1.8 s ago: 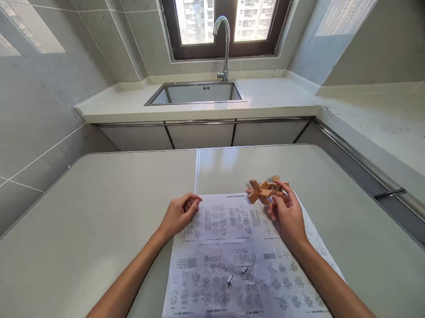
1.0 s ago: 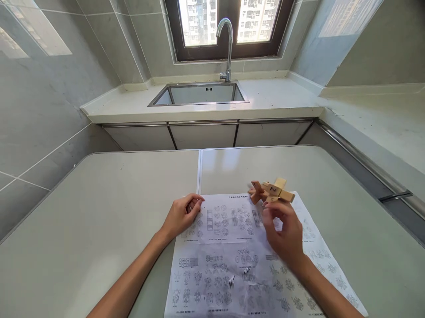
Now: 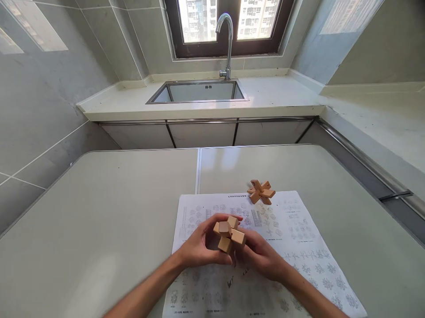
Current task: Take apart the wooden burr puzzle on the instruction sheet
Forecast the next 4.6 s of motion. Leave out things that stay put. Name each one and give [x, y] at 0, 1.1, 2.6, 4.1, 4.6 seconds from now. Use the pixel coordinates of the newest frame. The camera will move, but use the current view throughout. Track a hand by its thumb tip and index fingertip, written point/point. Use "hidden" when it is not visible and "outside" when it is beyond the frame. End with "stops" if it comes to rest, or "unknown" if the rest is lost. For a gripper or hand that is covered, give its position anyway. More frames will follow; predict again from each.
left hand: [234, 269]/[238, 225] [232, 270]/[233, 226] [234, 278]/[234, 228] [242, 264]/[227, 223] [242, 262]/[230, 220]
right hand: [235, 242]/[232, 252] [231, 245]/[240, 263] [231, 245]/[239, 260] [231, 240]/[232, 242] [233, 237]/[233, 242]

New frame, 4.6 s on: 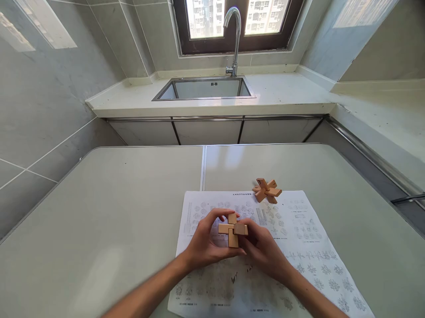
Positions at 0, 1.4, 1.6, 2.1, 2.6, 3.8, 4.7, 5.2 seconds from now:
notched wooden puzzle piece: [232, 232] [227, 221] [224, 221] hidden hidden hidden hidden hidden
notched wooden puzzle piece: [230, 229] [240, 215] [239, 216] [235, 220] [233, 221] [230, 219] [235, 220] [226, 212]
notched wooden puzzle piece: [238, 230] [247, 213] [246, 212] [241, 215] [238, 222] [238, 220] [241, 228] [244, 215]
left hand: [246, 258]/[235, 216] [234, 231]/[231, 206] [229, 228]/[228, 205] [235, 229]/[237, 223] [232, 229]/[237, 236] [233, 224]/[233, 230] [236, 230]/[237, 231] [226, 218]/[221, 228]
right hand: [238, 233]/[238, 238] [248, 219]/[241, 219] [247, 218]/[241, 217] [244, 222]/[239, 223] [244, 223]/[238, 214] [239, 229]/[240, 233] [240, 241]/[243, 252] [249, 226]/[255, 243]

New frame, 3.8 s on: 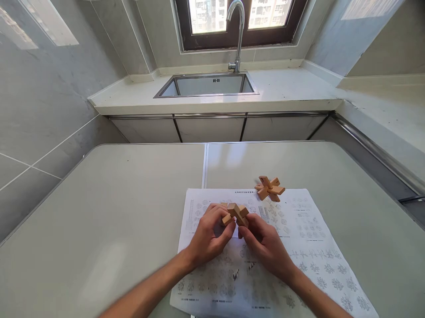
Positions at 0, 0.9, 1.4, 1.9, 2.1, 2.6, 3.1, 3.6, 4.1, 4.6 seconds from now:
notched wooden puzzle piece: hidden hidden hidden [225, 213] [225, 213] [230, 216] [229, 214] [225, 217] [213, 207] [200, 193]
notched wooden puzzle piece: [231, 216] [237, 217] [227, 210] [213, 206] [217, 210] [223, 216] [223, 216] [218, 218] [209, 210] [195, 195]
notched wooden puzzle piece: [239, 217] [242, 225] [246, 212] [241, 213] [240, 213] [239, 215] [237, 213] [232, 217] [219, 205] [205, 196]
left hand: [234, 221]/[235, 227] [237, 228]/[238, 229] [228, 216]/[223, 225] [218, 211]/[205, 220] [223, 217]/[209, 221] [230, 228]/[220, 224] [229, 229]/[228, 203] [231, 230]/[232, 206] [219, 208]/[220, 194] [209, 201]/[207, 189]
right hand: [241, 226]/[241, 230] [241, 238]/[244, 249] [250, 224]/[256, 240] [242, 222]/[256, 237] [241, 222]/[253, 236] [238, 224]/[251, 235] [239, 225]/[243, 221] [241, 230]/[233, 220] [242, 226]/[235, 216] [241, 226]/[236, 219]

